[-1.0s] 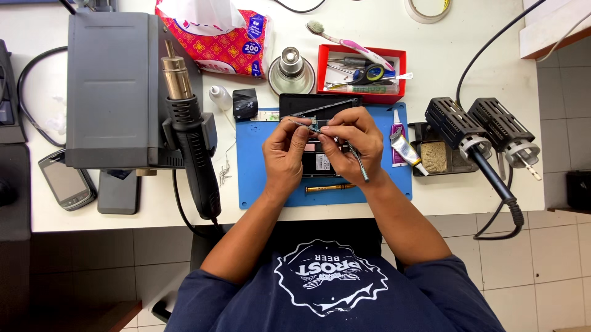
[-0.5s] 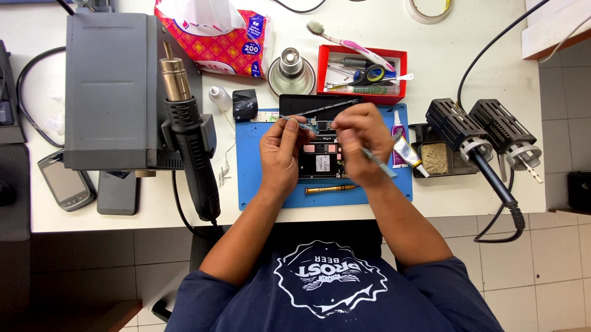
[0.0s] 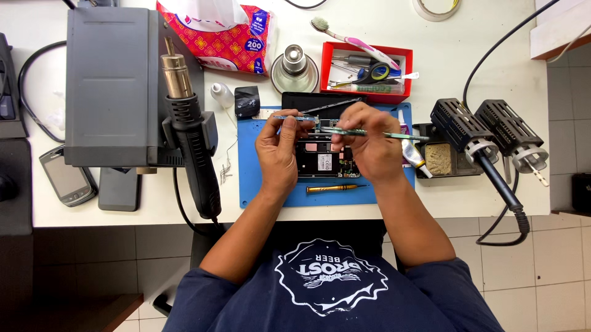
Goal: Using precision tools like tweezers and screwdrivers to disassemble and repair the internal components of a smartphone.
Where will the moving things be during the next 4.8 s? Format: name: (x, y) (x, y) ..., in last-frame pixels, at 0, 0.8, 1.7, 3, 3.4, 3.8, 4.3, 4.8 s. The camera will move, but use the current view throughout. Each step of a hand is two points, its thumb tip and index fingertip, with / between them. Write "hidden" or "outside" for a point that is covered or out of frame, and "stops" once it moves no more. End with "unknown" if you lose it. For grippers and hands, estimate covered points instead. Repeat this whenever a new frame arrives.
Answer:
small blue circuit board: (294, 118) (295, 120) (298, 121) (263, 119) (297, 124) (308, 125) (319, 119) (317, 111)
green metal precision knife: (371, 134) (339, 148) (340, 147) (317, 149) (317, 145) (323, 145) (344, 139) (344, 139)
left hand: (290, 119)/(296, 113) (291, 121)/(297, 111) (294, 121)/(299, 113) (254, 118)/(266, 106) (287, 118)/(295, 113) (306, 126)/(312, 119) (313, 119)/(314, 115) (316, 109)/(319, 104)
right hand: (378, 114)/(346, 127) (314, 141)/(317, 134) (316, 138)/(318, 133) (323, 154)/(328, 149) (324, 152)/(332, 149) (325, 153)/(334, 147) (342, 122)/(343, 106) (364, 59)/(378, 44)

